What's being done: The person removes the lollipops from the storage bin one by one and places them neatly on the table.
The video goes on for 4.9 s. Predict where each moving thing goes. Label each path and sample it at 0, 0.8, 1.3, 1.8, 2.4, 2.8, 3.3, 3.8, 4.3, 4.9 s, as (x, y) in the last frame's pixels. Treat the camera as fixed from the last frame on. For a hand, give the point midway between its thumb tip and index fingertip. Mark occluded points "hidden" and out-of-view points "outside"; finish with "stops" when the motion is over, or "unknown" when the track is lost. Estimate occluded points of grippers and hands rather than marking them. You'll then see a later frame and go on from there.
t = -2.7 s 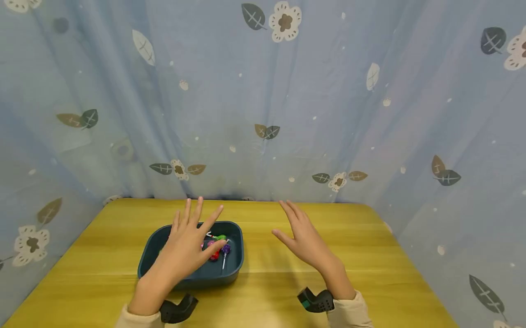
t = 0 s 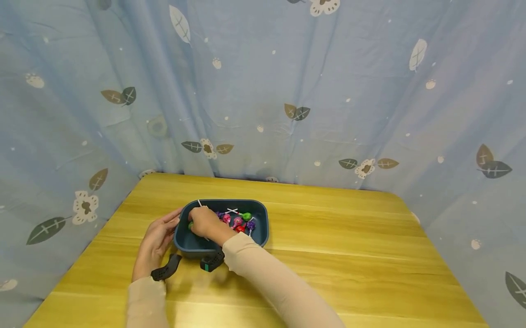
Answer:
green lollipop: (191, 226) (209, 216) (245, 209) (277, 210) (288, 214) (290, 215) (293, 220) (293, 227) stops
right hand: (186, 226) (202, 216) (240, 208) (276, 208) (287, 211) (288, 214) (290, 220) (291, 227) stops

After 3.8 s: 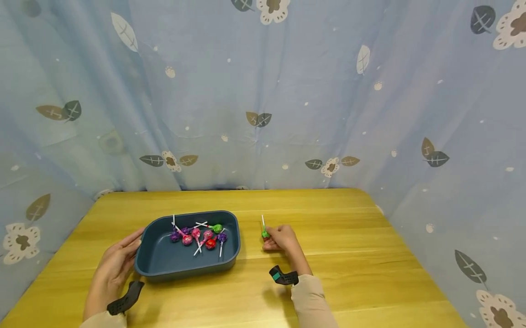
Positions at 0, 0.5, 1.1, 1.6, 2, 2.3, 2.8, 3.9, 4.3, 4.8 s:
right hand: (263, 233) (263, 234) (262, 235) (266, 233) (268, 227) (258, 218) (204, 223) (181, 243) (181, 243) (193, 236)

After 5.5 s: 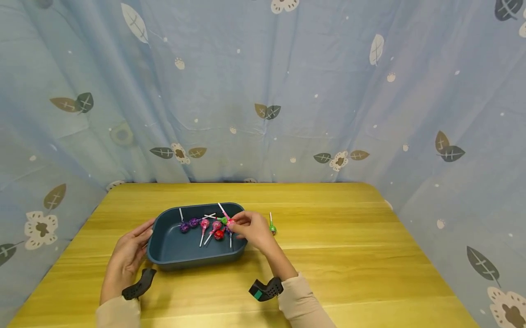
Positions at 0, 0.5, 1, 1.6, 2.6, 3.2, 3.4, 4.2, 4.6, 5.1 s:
pink lollipop: (230, 221) (253, 211) (277, 207) (283, 217) (281, 227) stops
right hand: (227, 224) (251, 211) (275, 208) (281, 218) (278, 229) (278, 230) (281, 228) (266, 210) (224, 210) (184, 221)

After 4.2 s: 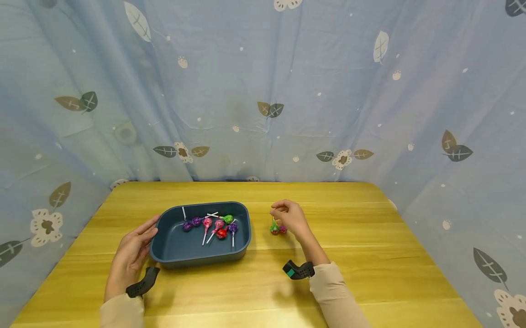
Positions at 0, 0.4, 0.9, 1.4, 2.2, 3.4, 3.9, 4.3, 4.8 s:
purple lollipop: (187, 226) (187, 226) (187, 226) (179, 229) (176, 230) (211, 219) (239, 218) (258, 212) (284, 208)
right hand: (268, 209) (226, 209) (187, 220) (175, 225) (174, 233) (209, 221) (237, 219) (257, 212) (282, 207)

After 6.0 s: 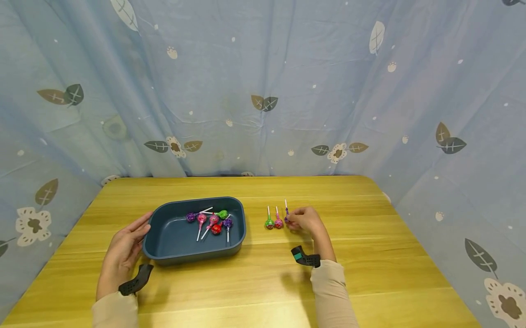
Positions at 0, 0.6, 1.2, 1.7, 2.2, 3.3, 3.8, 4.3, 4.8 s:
pink lollipop: (201, 220) (201, 220) (201, 220) (201, 220) (201, 220) (201, 220) (201, 220) (201, 220) (194, 228)
right hand: (286, 217) (286, 220) (285, 221) (285, 220) (287, 219) (255, 208) (223, 208) (200, 212) (193, 217)

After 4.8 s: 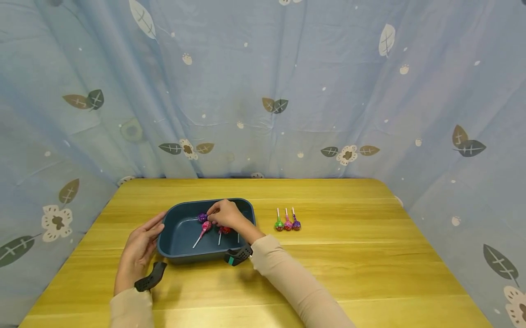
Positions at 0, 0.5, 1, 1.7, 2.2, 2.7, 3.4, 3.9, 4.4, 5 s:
pink lollipop: (205, 228) (203, 229) (203, 231) (222, 224) (244, 219) (271, 210) (297, 207) (302, 212) (303, 221) (305, 223)
right hand: (205, 217) (199, 227) (201, 230) (220, 225) (240, 220) (268, 211) (293, 208) (300, 213) (303, 221) (305, 225)

